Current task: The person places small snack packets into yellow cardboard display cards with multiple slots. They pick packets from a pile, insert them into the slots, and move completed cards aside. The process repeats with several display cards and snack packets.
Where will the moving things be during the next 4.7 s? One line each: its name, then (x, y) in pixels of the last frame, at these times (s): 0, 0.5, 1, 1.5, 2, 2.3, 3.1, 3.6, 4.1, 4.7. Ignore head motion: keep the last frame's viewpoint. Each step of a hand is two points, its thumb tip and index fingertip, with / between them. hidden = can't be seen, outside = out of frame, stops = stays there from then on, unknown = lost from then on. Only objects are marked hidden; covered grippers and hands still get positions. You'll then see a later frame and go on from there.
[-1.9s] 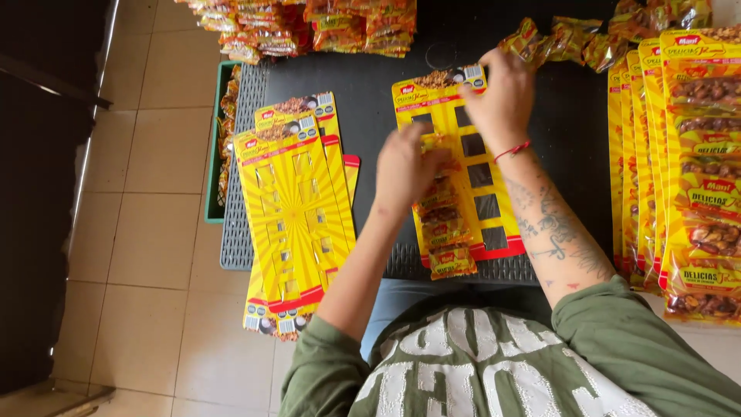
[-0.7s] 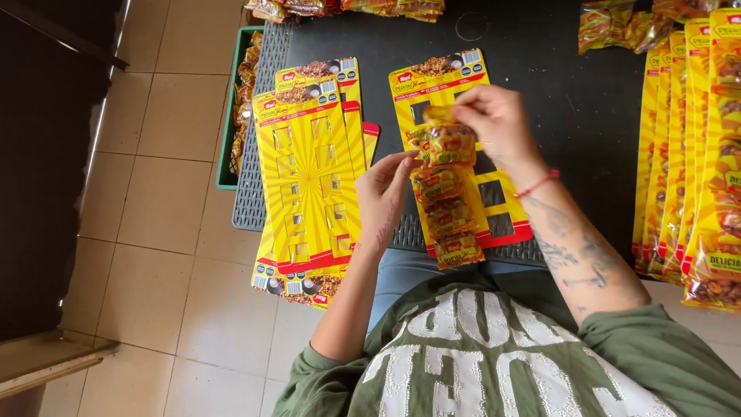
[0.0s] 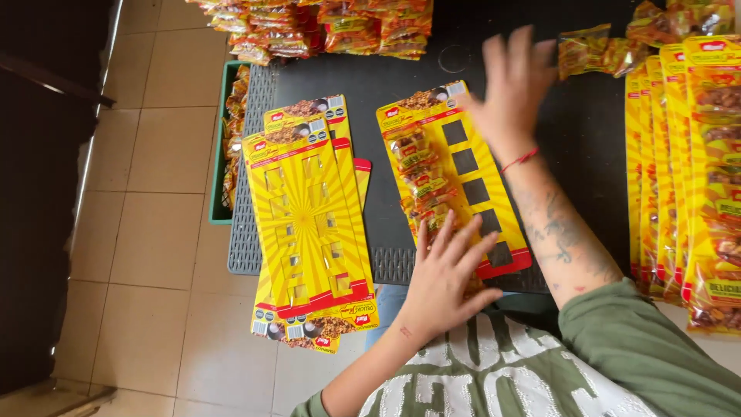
yellow slotted display card: (454, 185) (433, 170) stops
small orange snack packet: (582, 51) (521, 124) (485, 269) (474, 244) (477, 261) stops
small orange snack packet: (624, 56) (624, 56) (624, 56) (624, 56) (557, 92) (479, 214) (469, 215) (468, 223) stops
small orange snack packet: hidden hidden hidden hidden hidden hidden hidden (645, 16) (496, 42) (476, 175)
left hand: (498, 286)/(490, 234) (472, 278)/(467, 224) (478, 251)/(481, 249) (457, 221)/(454, 222) (487, 270)/(483, 237) (492, 228)/(482, 207) (446, 197)/(437, 195) (457, 230)/(455, 223) (434, 188)/(431, 164) (464, 197)/(450, 193)
right hand: (456, 96)/(490, 45) (529, 119)/(539, 108) (484, 260)/(495, 247) (498, 166)/(512, 153) (553, 105)/(571, 82) (483, 239)/(503, 201) (471, 175)/(471, 169) outside (492, 69)/(513, 49) (483, 147)/(483, 147)

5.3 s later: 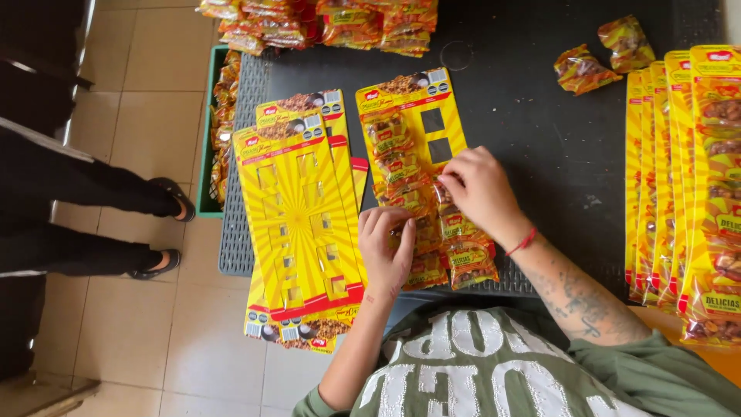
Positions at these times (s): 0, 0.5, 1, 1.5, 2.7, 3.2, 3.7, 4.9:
small orange snack packet: (584, 71) (501, 118) (461, 205) (455, 198) (447, 156) (447, 156) (447, 156) (443, 164)
small orange snack packet: (625, 44) (625, 44) (625, 44) (625, 44) (594, 32) (448, 198) (468, 246) (436, 136)
left hand: (411, 217)/(413, 216) (425, 208)/(417, 195) (476, 232)/(439, 196) (464, 230)/(430, 212) (404, 222)/(401, 231) (444, 200)/(421, 184) (449, 221)/(450, 215) (414, 235)/(371, 194)
right hand: (443, 171)/(447, 173) (510, 133)/(510, 130) (475, 183)/(484, 180) (467, 177)/(493, 156) (579, 39)/(604, 26) (443, 201)/(454, 181) (451, 219)/(452, 204) (406, 102)/(421, 108)

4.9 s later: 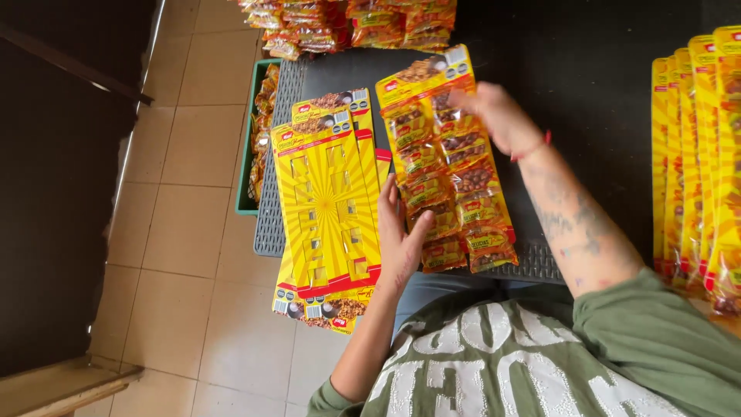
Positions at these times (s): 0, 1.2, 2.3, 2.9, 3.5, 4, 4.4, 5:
yellow slotted display card: (326, 205) (326, 205) (197, 274) (216, 360) (496, 174) (478, 162) stops
small orange snack packet: hidden hidden hidden hidden hidden hidden (577, 1) (568, 114)
left hand: (433, 212)/(394, 176) (327, 200)/(303, 181) (42, 371)/(92, 335) (20, 410)/(64, 371) (495, 209)/(463, 155) (460, 213)/(438, 151) (472, 207)/(443, 147) (468, 197)/(474, 169)
right hand: (428, 89)/(443, 98) (626, 294)/(667, 269) (375, 145)/(363, 126) (387, 238)/(357, 229) (551, 72)/(576, 61) outside (574, 8)/outside (496, 179)/(508, 134)

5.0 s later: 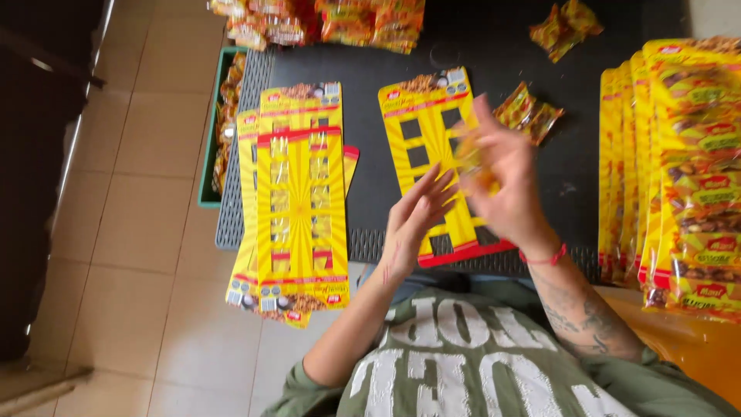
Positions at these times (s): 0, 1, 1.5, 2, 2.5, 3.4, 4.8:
small orange snack packet: (475, 162) (481, 250) (443, 260) (451, 250) (442, 266) stops
small orange snack packet: (528, 115) (528, 115) (528, 115) (515, 118) (434, 215) (441, 221) (436, 236)
small orange snack packet: (553, 35) hidden hidden hidden hidden (541, 49) (434, 206)
left hand: (432, 199)/(439, 170) (424, 240)/(422, 219) (427, 241)/(426, 239) (456, 240)/(449, 229) (449, 235)/(420, 194) (466, 245)/(458, 208) (436, 219)/(419, 203)
right hand: (459, 182)/(470, 139) (487, 227)/(484, 228) (457, 236)/(459, 219) (517, 129)/(526, 123) (444, 200)/(444, 199) (530, 45)/(553, 30) (438, 191)/(437, 184)

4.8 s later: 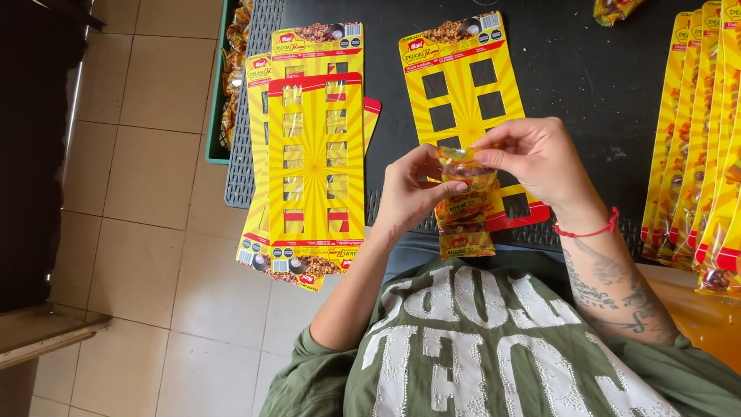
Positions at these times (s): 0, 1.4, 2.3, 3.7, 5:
small orange snack packet: (616, 9) (470, 98) (445, 119) (452, 106) (450, 125)
small orange snack packet: hidden hidden hidden outside (495, 172)
left hand: (468, 187)/(450, 167) (485, 138)/(465, 106) (433, 98)/(429, 90) (501, 142)/(483, 92) (514, 195)/(502, 158)
right hand: (473, 155)/(473, 146) (523, 95)/(477, 123) (450, 96)/(452, 95) outside (524, 171)/(563, 148)

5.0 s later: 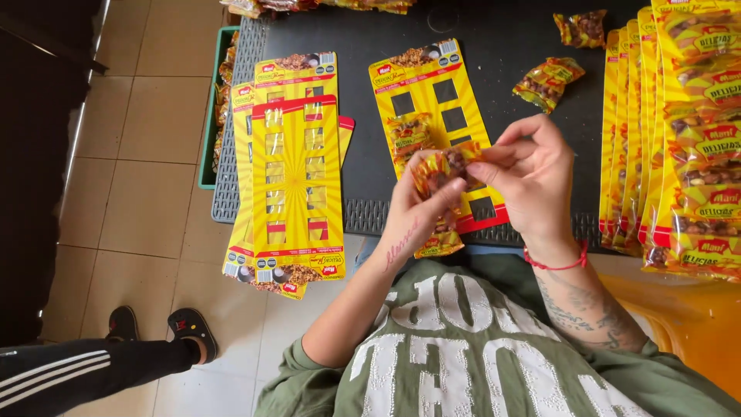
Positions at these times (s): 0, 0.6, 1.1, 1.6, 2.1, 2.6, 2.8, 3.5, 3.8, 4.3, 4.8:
small orange snack packet: (447, 169) (442, 184) (412, 121) (404, 101) stops
small orange snack packet: (548, 82) (548, 82) (548, 82) (540, 86) (502, 149) (497, 211) (503, 231) (500, 219) (488, 213) stops
small orange snack packet: (580, 29) (580, 29) (580, 29) (580, 29) hidden hidden hidden hidden (540, 64) (487, 153) (494, 158)
left hand: (462, 187)/(452, 157) (444, 187)/(440, 177) (405, 97)/(384, 104) (436, 117)/(417, 86) (493, 167)/(503, 139) (490, 197)/(492, 191) (481, 219)/(481, 218) (509, 245)/(514, 193) (509, 214)/(504, 162) (481, 156)/(487, 149) (446, 154)/(461, 174)
right hand: (468, 165)/(497, 142) (452, 191)/(463, 146) (414, 85)/(428, 77) (545, 94)/(535, 84) (490, 168)/(502, 147) (496, 229)/(501, 203) (501, 215)/(503, 209) (555, 46)/(554, 54) (541, 74)/(568, 50) (497, 153)/(512, 144) (524, 151)/(538, 147)

